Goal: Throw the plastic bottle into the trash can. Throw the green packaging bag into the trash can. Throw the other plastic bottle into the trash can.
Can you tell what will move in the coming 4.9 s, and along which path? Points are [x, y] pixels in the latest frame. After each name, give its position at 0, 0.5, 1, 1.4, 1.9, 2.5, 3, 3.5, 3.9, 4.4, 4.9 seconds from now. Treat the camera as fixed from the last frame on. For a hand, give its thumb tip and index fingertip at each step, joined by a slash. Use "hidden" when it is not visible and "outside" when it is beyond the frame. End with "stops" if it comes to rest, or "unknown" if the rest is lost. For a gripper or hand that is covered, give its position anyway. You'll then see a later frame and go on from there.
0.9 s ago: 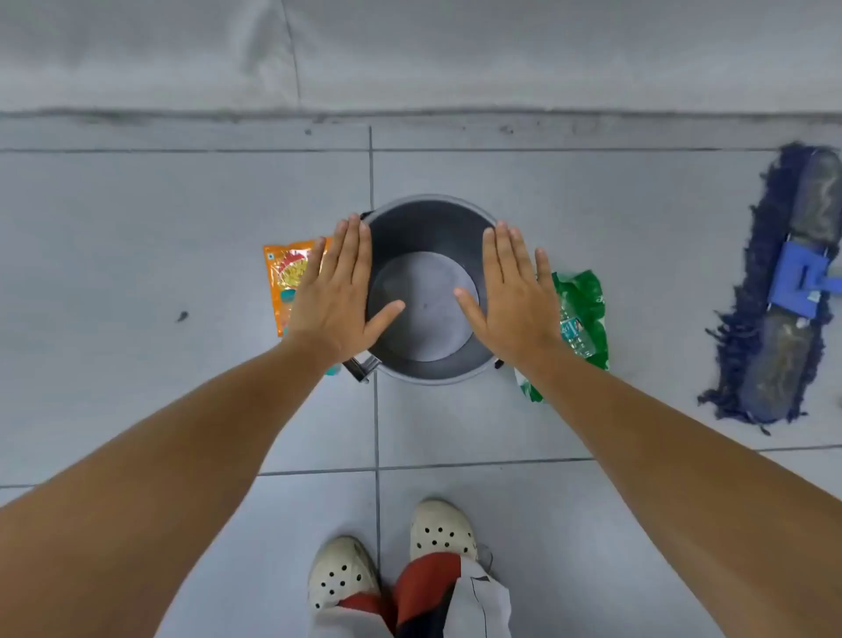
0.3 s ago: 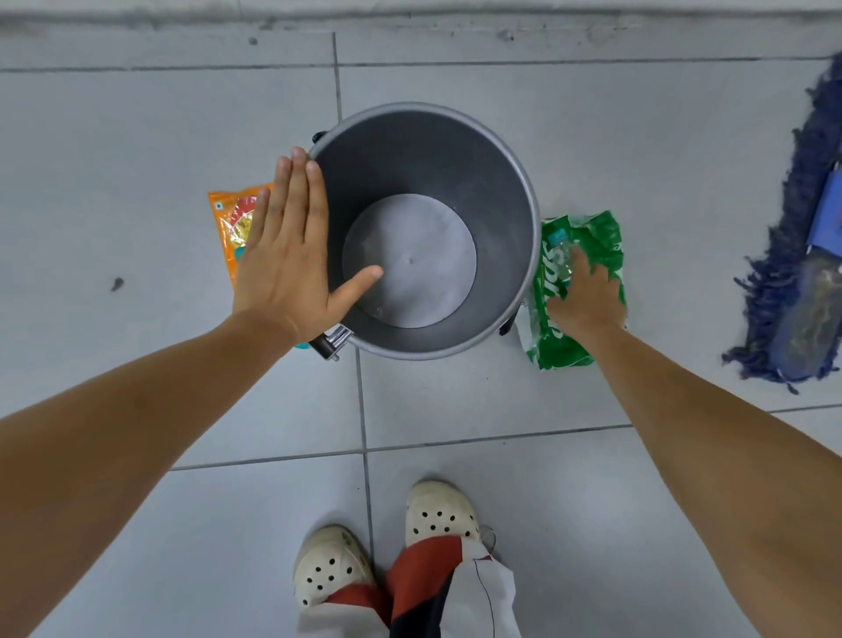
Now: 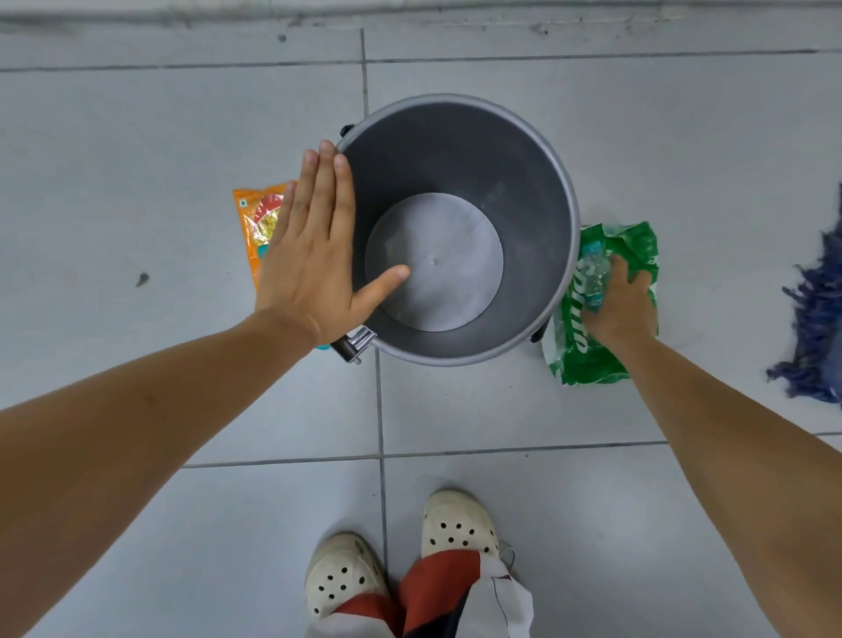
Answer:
clear plastic bottle with teal label: [593, 278] [568, 200] [425, 243] [425, 243] [425, 243] [425, 243] hidden hidden hidden hidden hidden
green Sprite packaging bag: [600, 305] [600, 305] [600, 305] [600, 305] [616, 317] [694, 156] [451, 216] [439, 227] stops
clear plastic bottle with teal label: [255, 267] [255, 267] [255, 267] [255, 267] [255, 267] [255, 267] [255, 267] [255, 267] [267, 274] [277, 280] [253, 163]
left hand: [405, 257]/[338, 156] [406, 255]/[340, 156] [404, 256]/[340, 156] [403, 254]/[339, 155] [403, 256]/[339, 158] [404, 258]/[338, 149] [328, 279]/[251, 166] [407, 269]/[337, 151] [317, 199]/[256, 146] [305, 302]/[277, 253] [286, 184]/[219, 123]
right hand: [592, 317]/[612, 260] [566, 233]/[640, 191] [562, 289]/[627, 242] [530, 341]/[575, 271] [596, 360]/[575, 296] [677, 249]/[661, 140] [428, 287]/[413, 229] [476, 229]/[533, 154] [474, 229]/[530, 154] [475, 221]/[529, 149] [505, 204]/[546, 139]

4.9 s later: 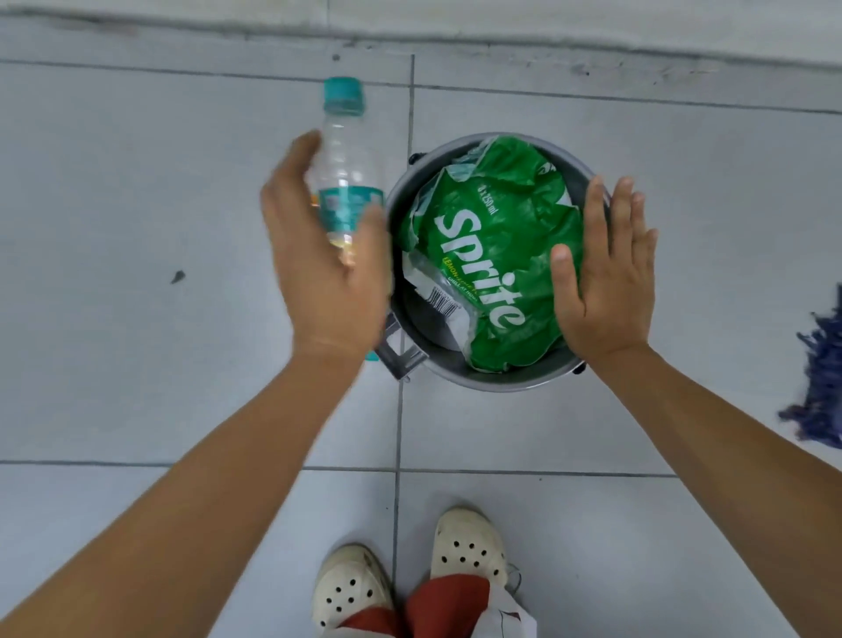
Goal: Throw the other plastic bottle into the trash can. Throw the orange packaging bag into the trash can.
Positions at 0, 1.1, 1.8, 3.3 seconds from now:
clear plastic bottle with teal label: [350, 191] [454, 278] stops
clear plastic bottle with teal label: hidden [375, 303] [444, 233] [464, 312]
orange snack packet: [321, 254] [321, 254] [321, 254] [279, 190]
left hand: [368, 209]/[311, 148] [376, 323]/[364, 291] [440, 249]/[393, 219] [306, 241]/[288, 197]

